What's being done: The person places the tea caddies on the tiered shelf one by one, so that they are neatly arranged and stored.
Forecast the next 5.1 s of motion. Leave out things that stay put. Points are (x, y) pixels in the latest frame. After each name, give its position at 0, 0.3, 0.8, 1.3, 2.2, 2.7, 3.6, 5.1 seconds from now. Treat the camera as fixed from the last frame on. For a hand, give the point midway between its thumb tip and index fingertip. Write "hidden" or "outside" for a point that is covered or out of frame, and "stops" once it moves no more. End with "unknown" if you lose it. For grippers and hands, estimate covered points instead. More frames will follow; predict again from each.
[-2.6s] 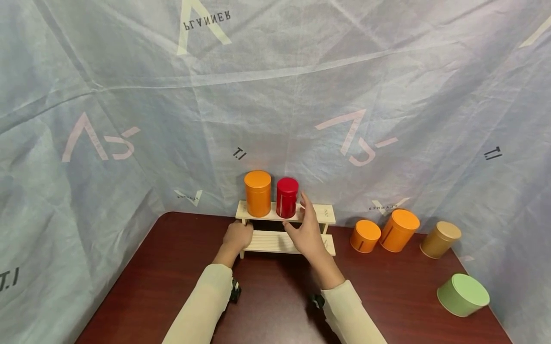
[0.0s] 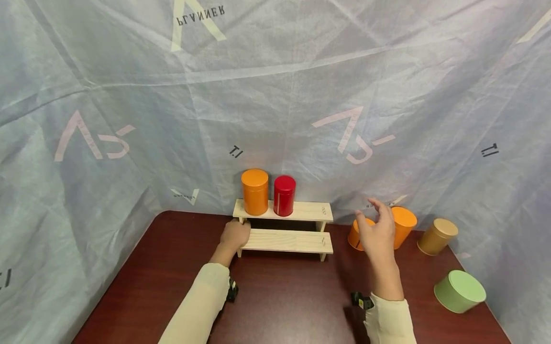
tall orange tea caddy: (401, 226) (401, 226) (401, 226) (401, 226) (397, 227) (398, 227) (405, 219) (399, 210)
right hand: (366, 205) (374, 205) (392, 209) (400, 213) (410, 222) (407, 223) (412, 215) (405, 205)

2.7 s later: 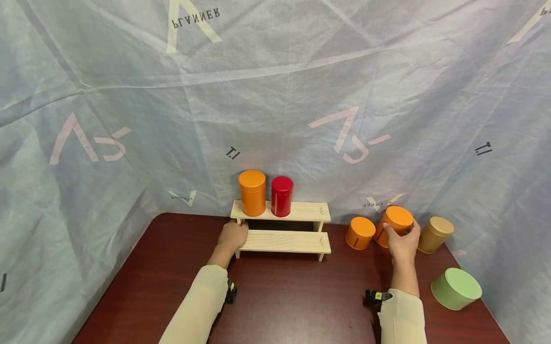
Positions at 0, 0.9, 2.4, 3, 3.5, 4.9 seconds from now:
tall orange tea caddy: (394, 226) (400, 217) (393, 208) (385, 206) (379, 205) (344, 203)
right hand: (404, 222) (408, 214) (401, 204) (393, 201) (385, 199) (346, 199)

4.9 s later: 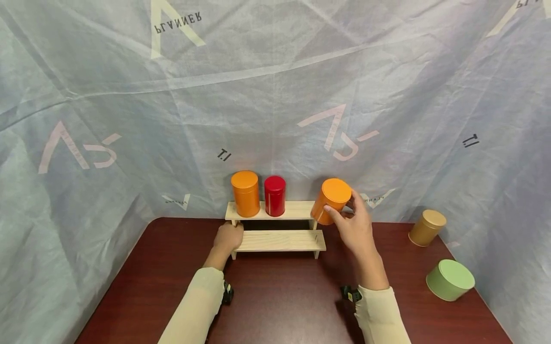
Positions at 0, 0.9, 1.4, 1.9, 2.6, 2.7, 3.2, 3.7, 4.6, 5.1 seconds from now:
tall orange tea caddy: (331, 201) (315, 203) (309, 202) (304, 204) (302, 201) (302, 199) (300, 195) stops
right hand: (338, 196) (324, 199) (317, 202) (309, 204) (306, 200) (306, 199) (304, 194) stops

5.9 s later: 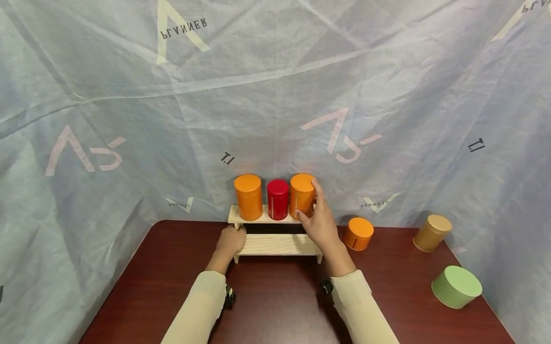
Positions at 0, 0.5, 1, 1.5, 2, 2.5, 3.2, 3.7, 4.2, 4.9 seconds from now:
short orange tea caddy: (359, 234) (359, 234) (359, 234) (359, 234) (353, 233) (354, 234) (352, 233) (351, 229) (346, 228) (334, 228)
right hand: (307, 197) (316, 201) (340, 207) (356, 226) (360, 230) (361, 230) (361, 227) (359, 224) (354, 221) (342, 222)

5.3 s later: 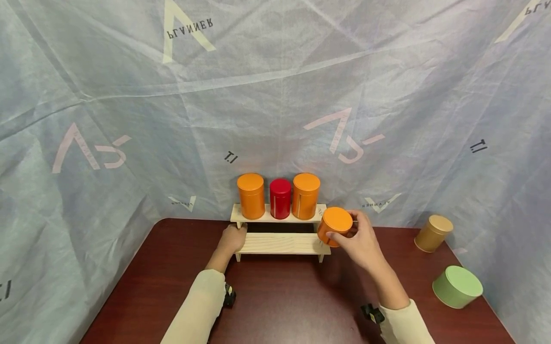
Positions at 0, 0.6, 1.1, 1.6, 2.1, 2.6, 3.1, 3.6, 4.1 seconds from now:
short orange tea caddy: (334, 226) (315, 232) (303, 238) (294, 240) (280, 244) (270, 246) (265, 246) (261, 241) (259, 239)
right hand: (339, 222) (320, 230) (307, 235) (297, 238) (282, 241) (272, 242) (267, 243) (264, 238) (263, 237)

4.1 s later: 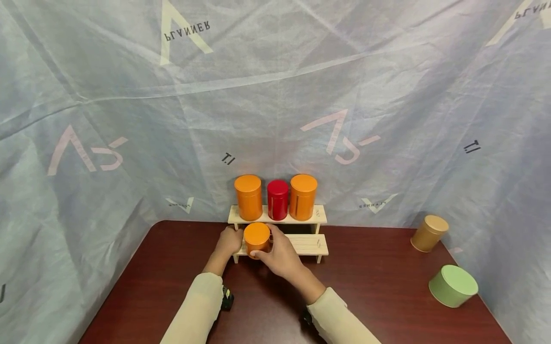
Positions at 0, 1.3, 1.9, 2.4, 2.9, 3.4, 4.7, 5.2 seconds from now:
right hand: (261, 238) (258, 240) (258, 240) (258, 240) (258, 241) (262, 239) (276, 250) (286, 256)

